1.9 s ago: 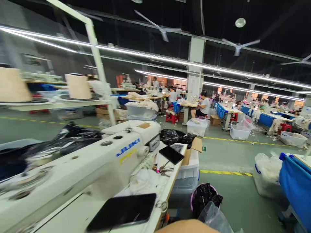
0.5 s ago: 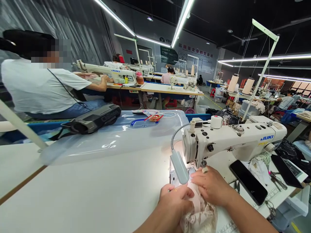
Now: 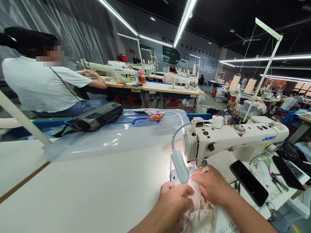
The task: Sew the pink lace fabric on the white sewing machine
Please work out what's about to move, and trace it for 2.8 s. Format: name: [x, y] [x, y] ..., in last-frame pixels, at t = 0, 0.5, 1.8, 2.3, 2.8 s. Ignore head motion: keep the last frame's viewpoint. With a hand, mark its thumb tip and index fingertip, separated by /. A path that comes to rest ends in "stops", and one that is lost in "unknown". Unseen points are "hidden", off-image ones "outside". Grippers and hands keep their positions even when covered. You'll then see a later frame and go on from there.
pink lace fabric: [199, 211] [193, 207] [181, 220] outside outside
left hand: [182, 217]/[187, 216] [179, 203]/[179, 215] [169, 232]/outside outside/[171, 228] unknown
right hand: [202, 184]/[196, 188] [202, 185]/[199, 193] [201, 196]/[195, 200] outside/[194, 223] outside

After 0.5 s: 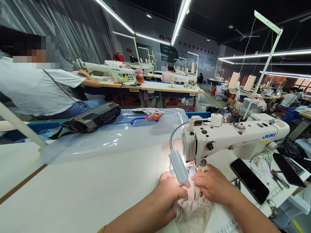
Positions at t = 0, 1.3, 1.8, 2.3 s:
pink lace fabric: [193, 207] [181, 221] outside outside
left hand: [179, 203]/[179, 215] [169, 232]/outside outside/[170, 229] unknown
right hand: [203, 184]/[199, 193] [201, 196]/[195, 200] outside/[194, 223] outside

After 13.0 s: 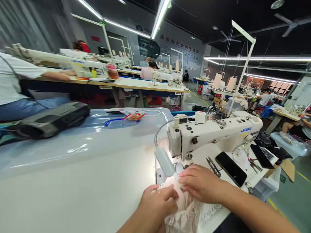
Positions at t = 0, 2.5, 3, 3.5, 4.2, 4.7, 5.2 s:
pink lace fabric: [181, 206] [174, 199] [171, 189] [169, 192] [172, 185] [173, 183] [169, 189]
right hand: [184, 187]/[180, 185] [190, 179]/[183, 184] [190, 170]/[180, 169] [181, 186]/[177, 180] [187, 177]/[183, 180] [189, 166]/[192, 175] [179, 189]/[182, 191]

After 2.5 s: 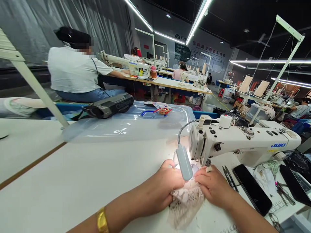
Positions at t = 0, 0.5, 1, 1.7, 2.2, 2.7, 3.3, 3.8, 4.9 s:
pink lace fabric: [186, 200] [185, 189] [183, 192] [186, 184] [188, 183] [183, 187] [180, 191] [181, 186] [182, 183]
right hand: [203, 183]/[196, 187] [205, 174]/[196, 170] [195, 189]/[192, 182] [201, 180]/[197, 183] [205, 170]/[207, 180] [192, 191]/[195, 194] [197, 179]/[193, 182] [198, 178]/[195, 178] [202, 173]/[198, 173]

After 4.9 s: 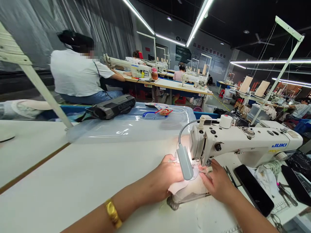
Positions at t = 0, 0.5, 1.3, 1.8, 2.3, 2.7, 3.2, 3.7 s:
pink lace fabric: [184, 184] [183, 184] [179, 172] [178, 166] [179, 160] [164, 154] [165, 167] [167, 168]
right hand: [203, 174]/[199, 173] [203, 174]/[201, 175] [198, 190]/[195, 195] [198, 184]/[197, 189] [199, 178]/[198, 182] [199, 178]/[196, 179] stops

